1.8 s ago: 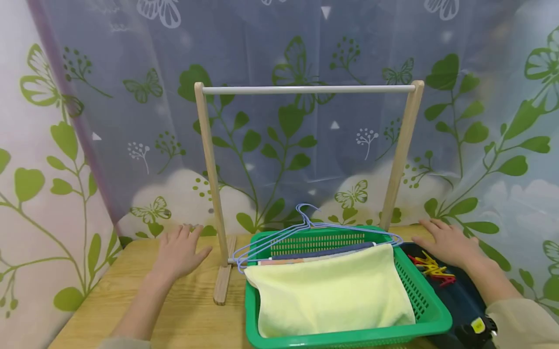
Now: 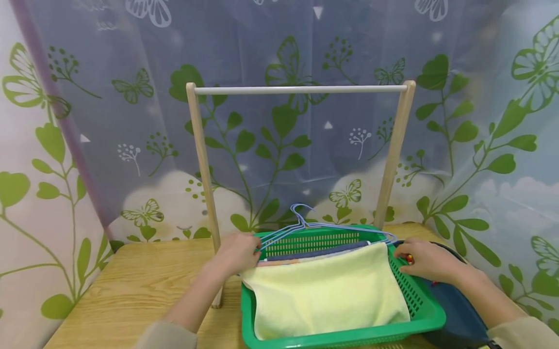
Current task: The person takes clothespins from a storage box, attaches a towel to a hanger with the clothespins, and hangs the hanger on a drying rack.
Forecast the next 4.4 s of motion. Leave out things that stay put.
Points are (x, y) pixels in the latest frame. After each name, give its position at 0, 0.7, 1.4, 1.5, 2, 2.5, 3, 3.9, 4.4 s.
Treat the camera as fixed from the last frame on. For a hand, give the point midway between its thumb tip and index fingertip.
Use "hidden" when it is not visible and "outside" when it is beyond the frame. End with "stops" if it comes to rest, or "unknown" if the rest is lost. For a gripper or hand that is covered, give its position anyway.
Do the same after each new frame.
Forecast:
blue wire hanger: (305, 225) (304, 225) (307, 221) (308, 220) (316, 208) (328, 201) (330, 191) (315, 160) (316, 145)
pale yellow towel: (326, 293) (326, 293) (325, 293) (325, 294) (325, 293) (326, 292) (324, 286) (313, 265) (312, 250)
left hand: (261, 248) (265, 246) (270, 242) (271, 241) (275, 232) (277, 225) (275, 217) (256, 195) (254, 182)
right hand: (389, 261) (389, 262) (389, 262) (389, 262) (389, 262) (390, 263) (392, 263) (394, 265) (401, 261)

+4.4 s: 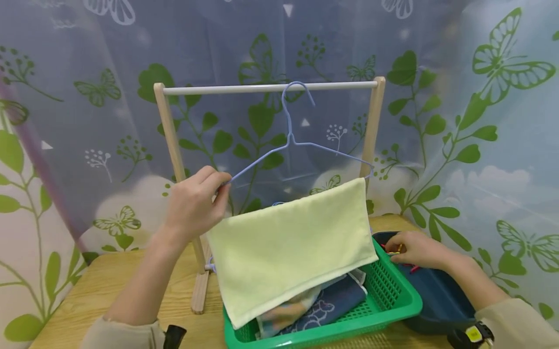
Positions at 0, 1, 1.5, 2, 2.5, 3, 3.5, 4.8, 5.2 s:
red clothespin: hidden hidden hidden hidden hidden hidden hidden (397, 234) (389, 216)
right hand: (380, 253) (398, 251) (399, 260) (400, 268) (399, 264) (400, 257) (402, 253) (388, 229) (380, 215)

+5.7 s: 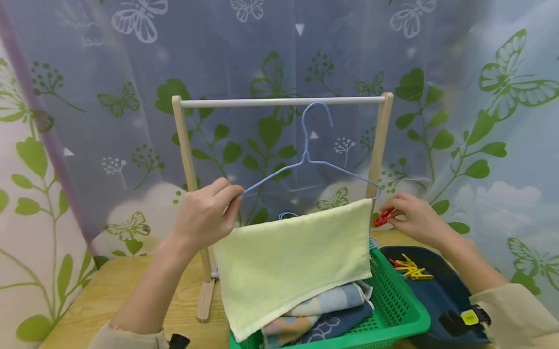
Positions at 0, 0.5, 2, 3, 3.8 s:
red clothespin: (383, 217) (375, 212) (370, 199) stops
right hand: (379, 215) (374, 209) (364, 195) (364, 203) (371, 203)

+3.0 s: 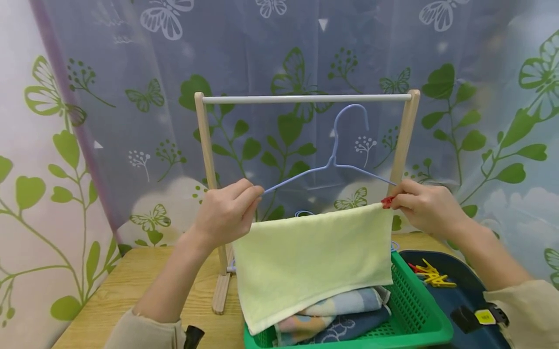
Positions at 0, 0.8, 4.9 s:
red clothespin: (389, 202) (392, 203) (392, 218)
left hand: (261, 194) (257, 195) (248, 198)

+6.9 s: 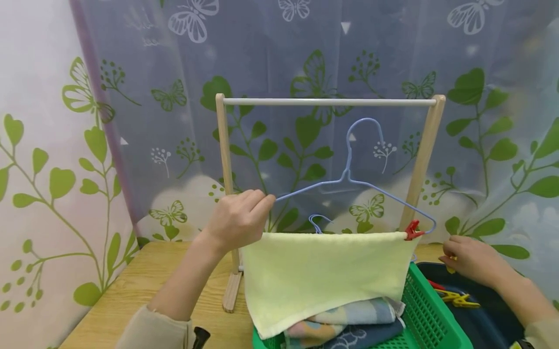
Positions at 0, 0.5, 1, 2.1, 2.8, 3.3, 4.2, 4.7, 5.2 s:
yellow clothespin: (451, 264) (451, 251) (454, 250) (420, 246) (361, 258) (332, 249) (297, 231) (292, 232) (284, 229)
right hand: (432, 257) (431, 247) (439, 248) (417, 252) (356, 259) (330, 248) (296, 228) (293, 228) (285, 224)

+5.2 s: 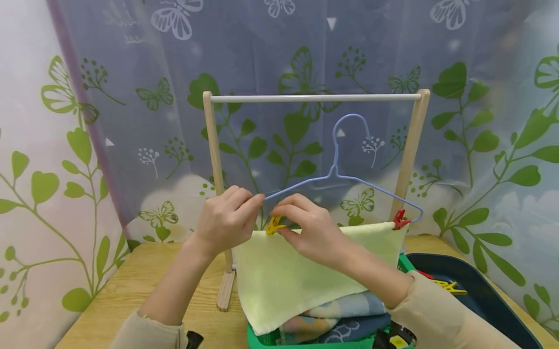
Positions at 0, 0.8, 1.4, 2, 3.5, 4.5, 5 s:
blue wire hanger: (334, 174) (333, 175) (337, 177) (339, 177) (323, 167) (282, 153) (256, 149)
pale yellow towel: (314, 272) (310, 275) (309, 278) (307, 284) (306, 272) (285, 256) (267, 250)
red clothespin: (400, 220) (398, 217) (399, 216) (402, 217) (391, 207) (356, 188) (329, 179)
yellow clothespin: (274, 226) (262, 229) (261, 231) (262, 231) (257, 227) (223, 220) (202, 218)
left hand: (261, 200) (259, 201) (260, 202) (260, 203) (251, 197) (217, 191) (195, 189)
right hand: (275, 221) (271, 228) (268, 228) (266, 234) (300, 239) (372, 210) (385, 201)

